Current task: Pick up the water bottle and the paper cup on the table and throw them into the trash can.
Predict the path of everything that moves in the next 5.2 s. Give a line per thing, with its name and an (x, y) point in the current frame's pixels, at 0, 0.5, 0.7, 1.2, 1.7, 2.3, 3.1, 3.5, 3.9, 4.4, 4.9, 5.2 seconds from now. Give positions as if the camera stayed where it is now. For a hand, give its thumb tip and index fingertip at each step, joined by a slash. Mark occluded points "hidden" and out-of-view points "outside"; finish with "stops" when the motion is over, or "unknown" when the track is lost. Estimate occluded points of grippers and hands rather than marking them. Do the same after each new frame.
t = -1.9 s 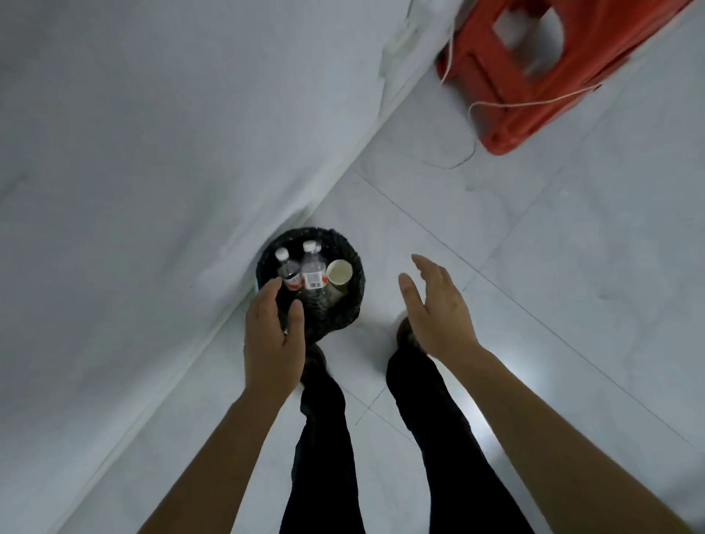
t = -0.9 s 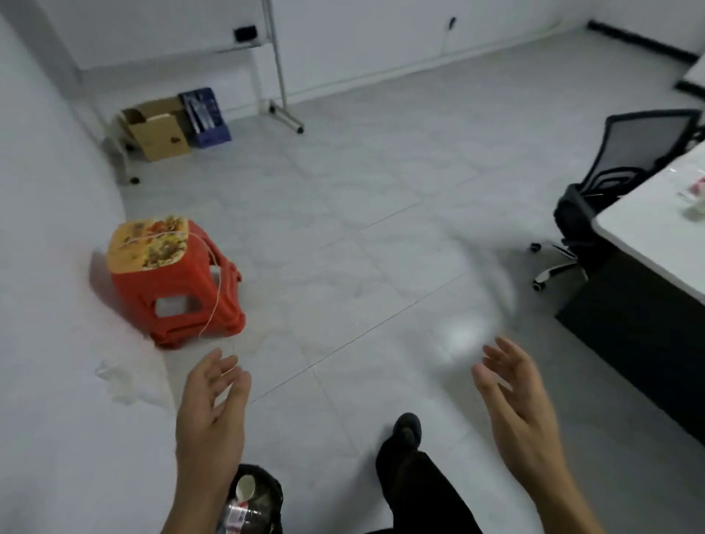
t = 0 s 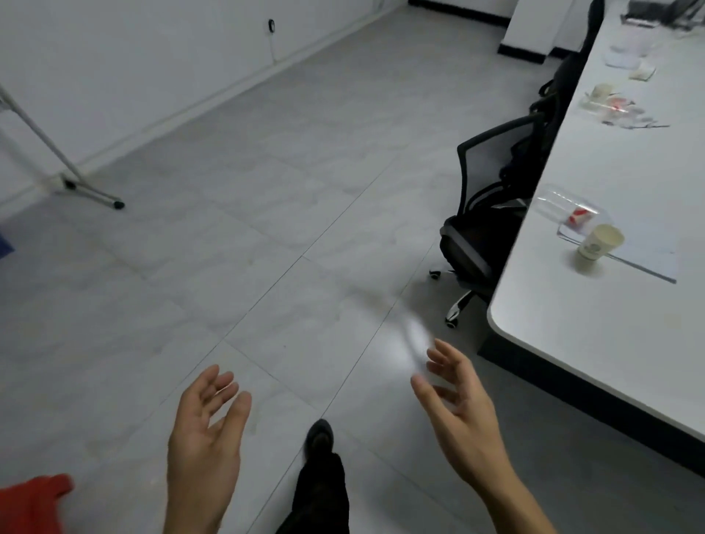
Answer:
clear water bottle with red and white label: (568, 209) (568, 209) (568, 209) (568, 209) (580, 214) (663, 175) (570, 314) (540, 532) hidden hidden hidden outside
white paper cup: (600, 242) (600, 242) (600, 242) (600, 242) (599, 244) (629, 240) (365, 316) (262, 490) outside outside outside outside
left hand: (244, 392)/(220, 364) (403, 147)/(400, 127) (465, 145)/(468, 127) (554, 155)/(564, 144) (559, 200)/(575, 193) (625, 166)/(651, 161) (505, 268)/(568, 281) (465, 433)/(527, 465) outside unknown
right hand: (416, 378)/(434, 339) (512, 223)/(539, 213) (547, 206)/(574, 204) (600, 194)/(625, 203) (596, 213)/(643, 238) (638, 198)/(663, 233) (395, 276)/(352, 304) (299, 444)/(227, 507) outside unknown

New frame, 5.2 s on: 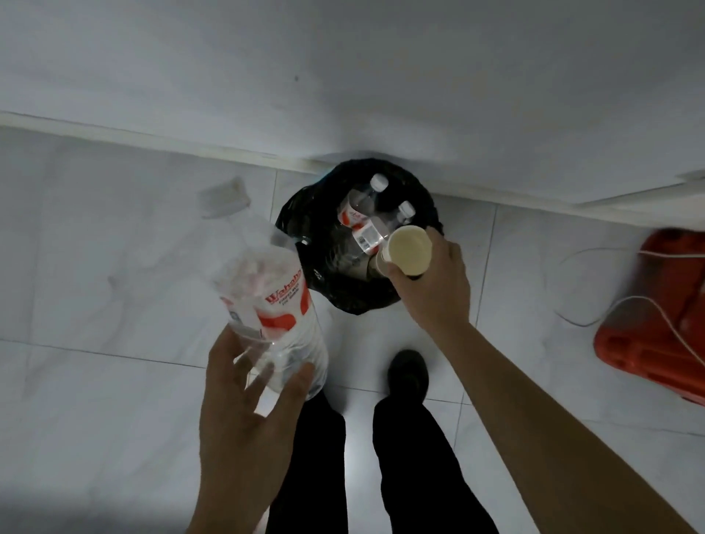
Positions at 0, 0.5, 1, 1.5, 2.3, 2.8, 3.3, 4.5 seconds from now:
clear water bottle with red and white label: (269, 297) (333, 214) (336, 224) (336, 224) hidden hidden hidden hidden
white paper cup: (407, 251) (387, 265) (387, 265) (387, 265) hidden hidden hidden hidden
left hand: (309, 377)/(257, 318) (341, 265)/(314, 232) (299, 327)/(286, 301) unknown
right hand: (387, 263)/(426, 227) (384, 296)/(412, 262) (412, 320)/(426, 292) unknown

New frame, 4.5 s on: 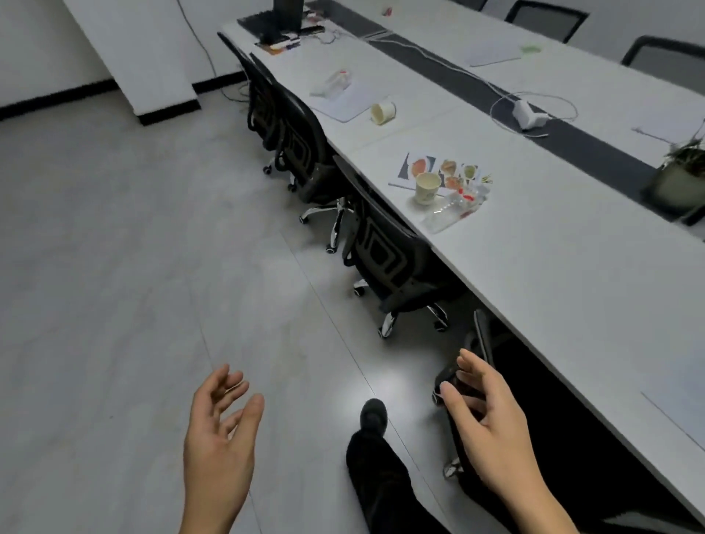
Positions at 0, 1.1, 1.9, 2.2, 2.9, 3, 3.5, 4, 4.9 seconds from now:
clear water bottle with red and white label: (455, 208) (455, 208) (484, 196) (520, 165) (341, 363) (306, 446) outside hidden hidden
white paper cup: (427, 188) (427, 188) (439, 165) (449, 107) (454, 216) (457, 263) (638, 524) hidden hidden
left hand: (257, 399)/(232, 367) (400, 156)/(403, 130) (444, 169)/(449, 154) (451, 121)/(458, 87) (430, 213)/(489, 207) (433, 263)/(498, 250) outside/(691, 514) unknown
right hand: (445, 391)/(458, 352) (439, 175)/(472, 178) (458, 195)/(493, 203) (473, 170)/(512, 172) (342, 317)/(339, 373) (311, 373)/(308, 458) outside unknown

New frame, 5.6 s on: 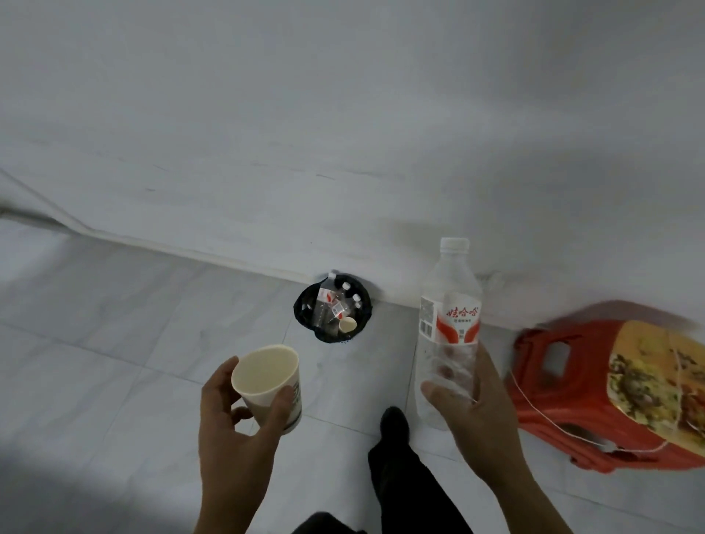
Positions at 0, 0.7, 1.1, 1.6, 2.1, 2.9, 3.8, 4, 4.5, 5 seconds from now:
clear water bottle with red and white label: (448, 333) (374, 280) (369, 296) (332, 295) (329, 298) (329, 298) hidden hidden hidden hidden
white paper cup: (269, 385) (338, 308) (346, 321) (344, 322) (342, 323) (342, 323) hidden hidden hidden hidden
left hand: (288, 406)/(241, 358) (348, 315)/(332, 301) (353, 327)/(339, 313) (326, 353)/(317, 332) (314, 341)/(308, 333) (57, 336)/(9, 322) unknown
right hand: (426, 387)/(447, 338) (377, 319)/(392, 301) (370, 328)/(386, 314) (328, 318)/(343, 305) (353, 324)/(362, 319) (260, 209)/(259, 180) outside outside unknown

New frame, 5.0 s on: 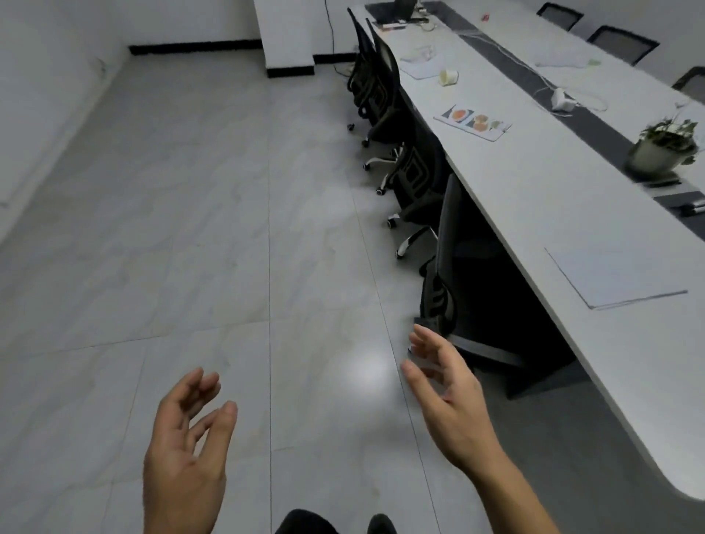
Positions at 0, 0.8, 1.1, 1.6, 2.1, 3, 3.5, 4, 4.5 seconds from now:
clear water bottle with red and white label: (422, 54) (422, 54) (422, 54) (422, 54) (422, 54) (431, 52) (429, 35) (437, 25) (422, 6)
white paper cup: (448, 77) (448, 77) (448, 77) (448, 77) (448, 77) (448, 77) (442, 56) (419, 37) (367, 39)
left hand: (231, 409)/(208, 372) (257, 113)/(252, 92) (266, 59)/(261, 42) (309, 23)/(307, 7) (372, 5)/outside (425, 53)/(430, 48) (422, 27)/(426, 28) (426, 17)/(433, 16) outside/(422, 1)
right hand: (406, 366)/(413, 328) (336, 134)/(344, 121) (337, 74)/(344, 64) (356, 28)/(363, 20) (404, 23)/(413, 22) (436, 66)/(452, 71) (435, 50)/(447, 55) (415, 33)/(422, 33) (369, 35)/(366, 35)

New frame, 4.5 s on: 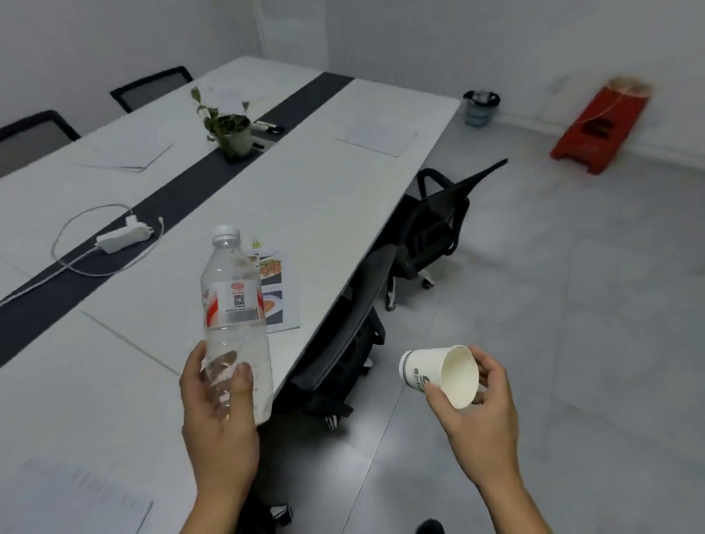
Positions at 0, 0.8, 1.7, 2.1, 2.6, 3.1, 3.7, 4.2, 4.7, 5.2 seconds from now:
clear water bottle with red and white label: (236, 325) (510, 146) (567, 40) (549, 13) outside outside (502, 18) (479, 76) (478, 92) (481, 97)
white paper cup: (441, 373) (631, 192) (651, 58) (615, 31) (599, 9) outside (530, 22) (493, 95) stops
left hand: (242, 373)/(207, 343) (531, 160)/(505, 144) (585, 38)/(566, 34) (563, 13)/(551, 7) outside outside (511, 9)/(504, 9) (490, 69)/(480, 71) (484, 89)/(475, 90) (485, 94)/(477, 96)
right hand: (425, 386)/(463, 349) (615, 198)/(659, 176) (647, 57)/(664, 51) (608, 35)/(625, 23) (596, 9)/(607, 6) outside (527, 21)/(532, 23) (491, 96)/(495, 95) (493, 102)/(496, 99) (494, 104)/(498, 101)

